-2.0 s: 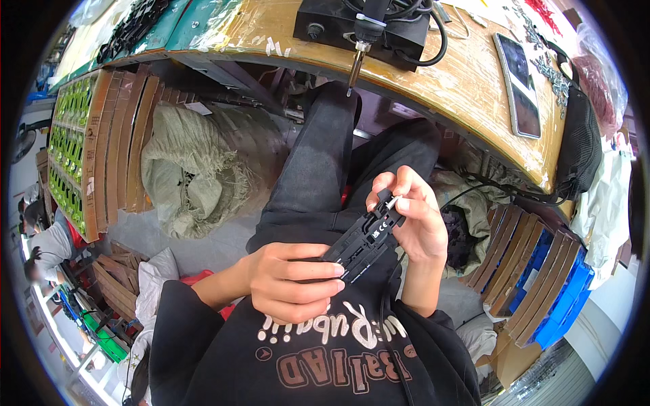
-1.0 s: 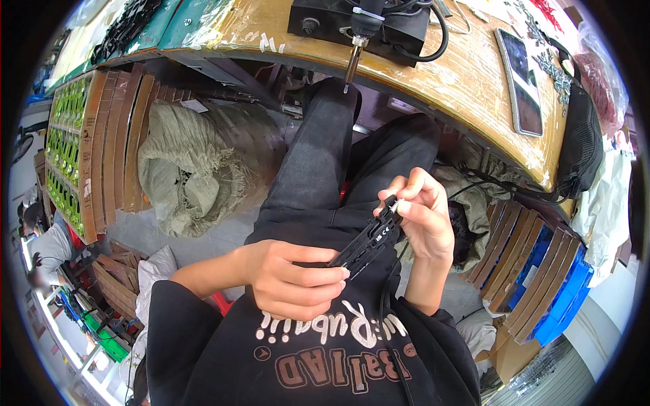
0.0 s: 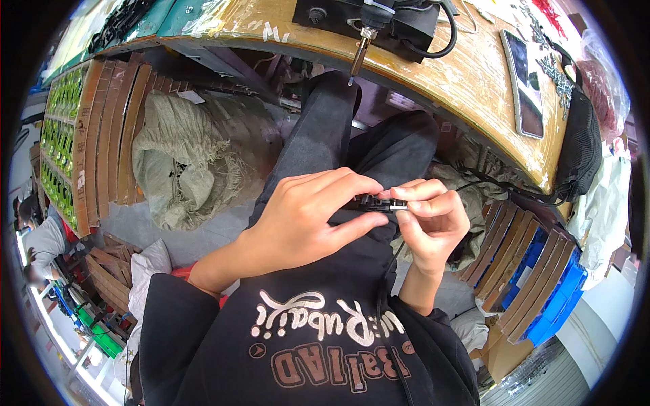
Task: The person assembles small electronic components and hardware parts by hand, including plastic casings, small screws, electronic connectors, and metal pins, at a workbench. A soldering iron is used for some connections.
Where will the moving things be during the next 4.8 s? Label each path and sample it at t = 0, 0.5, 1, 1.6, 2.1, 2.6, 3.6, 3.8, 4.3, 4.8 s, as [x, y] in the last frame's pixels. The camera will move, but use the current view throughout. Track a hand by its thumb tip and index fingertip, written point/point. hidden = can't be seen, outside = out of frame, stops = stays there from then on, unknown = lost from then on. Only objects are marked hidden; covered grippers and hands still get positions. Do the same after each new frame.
black plastic toy car chassis: [357, 204] [367, 203] [392, 195] [393, 197] [394, 201] [400, 199] [395, 199] [395, 197] [361, 212] [393, 205]
left hand: [369, 219]/[372, 189] [382, 210]/[384, 186] [379, 205]/[384, 188] [381, 208]/[385, 190] [380, 210]/[385, 191] [387, 213]/[390, 191] [384, 213]/[386, 195] [385, 211]/[387, 195] [378, 213]/[384, 195] [382, 216]/[387, 199]
right hand: [396, 212]/[414, 209] [397, 206]/[413, 203] [398, 202]/[427, 197] [403, 206]/[413, 197] [403, 209]/[415, 204] [405, 208]/[418, 202] [404, 204]/[413, 200] [404, 203]/[412, 198] [405, 206]/[409, 201] [409, 211]/[413, 205]

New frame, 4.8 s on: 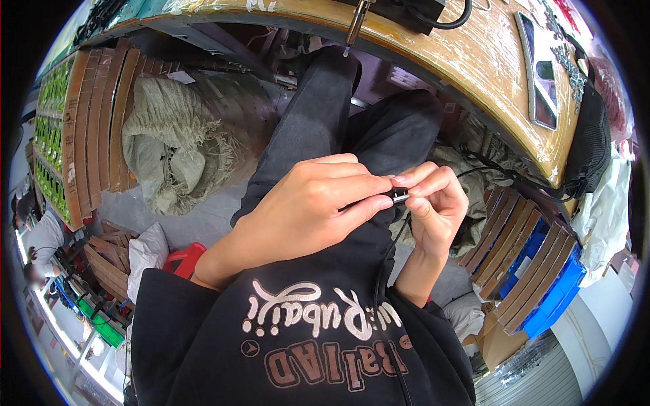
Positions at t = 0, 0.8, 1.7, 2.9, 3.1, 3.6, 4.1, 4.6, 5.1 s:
black plastic toy car chassis: [394, 193] [389, 188] [391, 169] [327, 146] [334, 139] [337, 127] [337, 128] [338, 129] [334, 121]
small silver screw: [400, 198] [397, 191] [394, 171] [336, 73] [341, 67] [342, 56] [344, 56] [344, 56] [341, 52]
left hand: [381, 205]/[387, 186] [380, 198]/[384, 178] [377, 180]/[381, 167] [332, 115]/[327, 89] [340, 105]/[336, 83] [340, 91]/[337, 71] unknown
right hand: [412, 200]/[416, 194] [406, 195]/[411, 188] [403, 173]/[430, 170] [341, 187]/[341, 159] [334, 160]/[333, 144] [337, 147]/[336, 133] [337, 149]/[335, 137] [337, 149]/[336, 137] [336, 140]/[334, 131]

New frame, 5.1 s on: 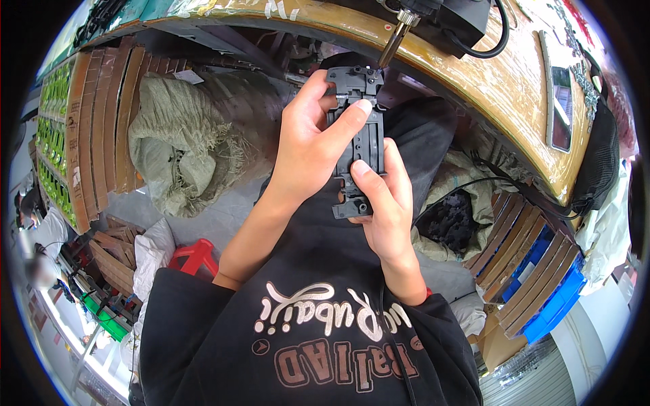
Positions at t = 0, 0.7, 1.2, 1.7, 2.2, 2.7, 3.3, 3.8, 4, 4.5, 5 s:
black plastic toy car chassis: [359, 143] [360, 143] [363, 166] [365, 135] [364, 125] [367, 134] [382, 193] [394, 212] [468, 191] [449, 226] [449, 226]
small silver screw: [368, 69] [371, 66] [376, 91] [386, 73] [387, 61] [396, 72] [399, 186] [414, 224] hidden hidden hidden
left hand: [367, 107]/[359, 84] [369, 104]/[363, 82] [371, 133]/[366, 109] [377, 143]/[357, 115] [373, 137]/[361, 116] [380, 153]/[360, 121] [393, 229]/[387, 171] [401, 243]/[401, 186] [393, 197]/[392, 153] [297, 141]/[294, 138] [255, 114]/[253, 113]
right hand: [360, 164]/[357, 152] [361, 163]/[360, 149] [360, 191]/[361, 172] [361, 183]/[365, 159] [364, 170]/[367, 145] [359, 177]/[373, 154] [368, 211]/[383, 197] [374, 217]/[396, 213] [439, 207]/[455, 203] [448, 223]/[452, 229] [525, 246]/[531, 245]

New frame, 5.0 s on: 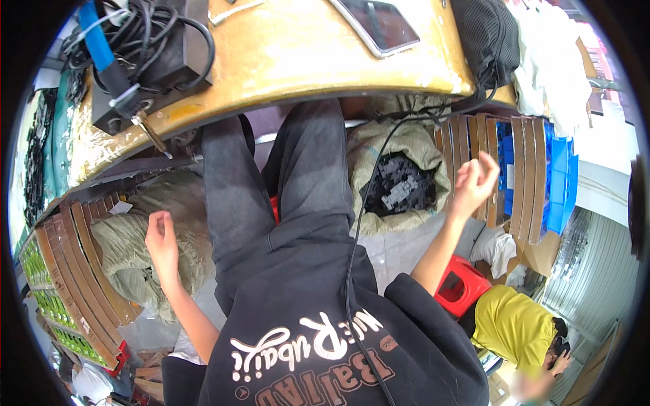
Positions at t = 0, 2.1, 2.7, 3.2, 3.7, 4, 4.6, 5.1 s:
black plastic toy car chassis: hidden hidden hidden [135, 273] [93, 282] [68, 178] [66, 185] [231, 223]
black plastic toy car chassis: hidden hidden hidden hidden [76, 250] [73, 190] [75, 126] hidden
left hand: [166, 216]/[167, 215] [181, 256]/[178, 254] [169, 252]/[159, 250] [134, 277]/[128, 273] [95, 298]/[84, 283] [58, 182]/[55, 173] [66, 208]/[69, 196] [232, 271]/[212, 257]
right hand: [469, 159]/[476, 153] outside [444, 7]/[444, 0] unknown

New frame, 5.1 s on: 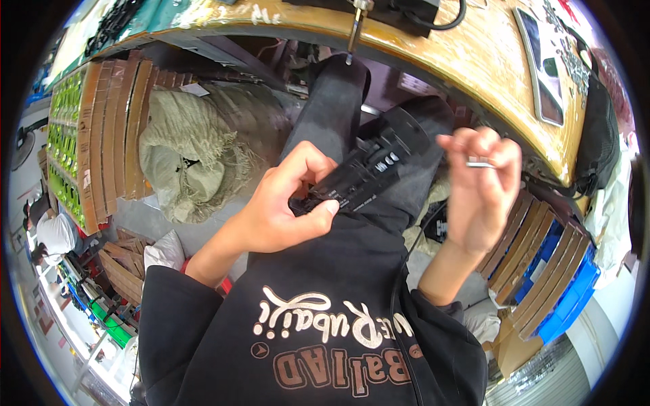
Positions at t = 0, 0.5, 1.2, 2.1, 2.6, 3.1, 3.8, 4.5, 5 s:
black plastic toy car chassis: [366, 165] [378, 204] [349, 223] [337, 136] [338, 132] [337, 130] [338, 125] [357, 135] [356, 150]
small silver screw: [479, 163] [435, 175] [392, 191] [347, 66] [348, 63] [349, 61] [348, 55] [378, 68] [374, 81]
left hand: [333, 210]/[322, 185] [344, 230]/[346, 212] [359, 184]/[380, 196] [346, 102]/[340, 82] [347, 99]/[343, 78] [348, 96]/[342, 78] [348, 89]/[344, 70] [359, 103]/[375, 118] [362, 123]/[376, 140]
right hand: [481, 178]/[493, 162] [433, 186]/[449, 170] [386, 205]/[413, 172] [363, 177]/[361, 155] [366, 175]/[363, 150] [360, 180]/[361, 148] [358, 179]/[364, 144] [365, 191]/[379, 159] [369, 205]/[377, 171]

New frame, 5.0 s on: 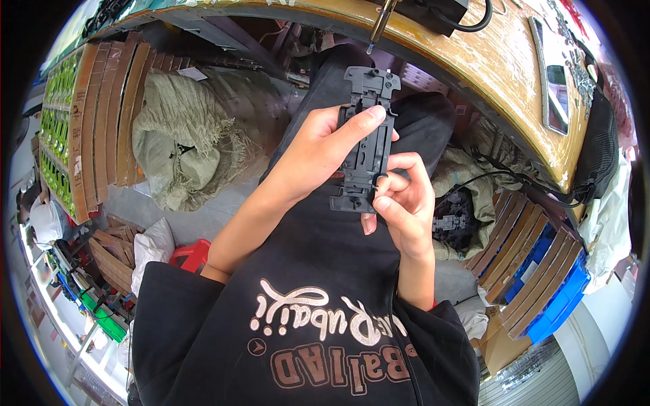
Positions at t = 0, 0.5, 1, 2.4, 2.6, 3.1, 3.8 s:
black plastic toy car chassis: [366, 141] [374, 124] [372, 118] [361, 111] [357, 110] [351, 109] [347, 106]
small silver screw: [389, 72] [402, 57] [397, 50] [385, 44] [382, 44] [374, 44] [369, 45]
left hand: [375, 114]/[386, 132] [383, 115]/[396, 121] [380, 108]/[392, 116] [362, 113]/[365, 122] [358, 112]/[362, 121] [351, 110]/[357, 117] [345, 108]/[353, 113]
right hand: [375, 199]/[384, 165] [386, 179]/[395, 147] [386, 172]/[395, 139] [381, 169]/[385, 135] [377, 169]/[381, 135] [372, 167]/[376, 133] [368, 164]/[371, 129]

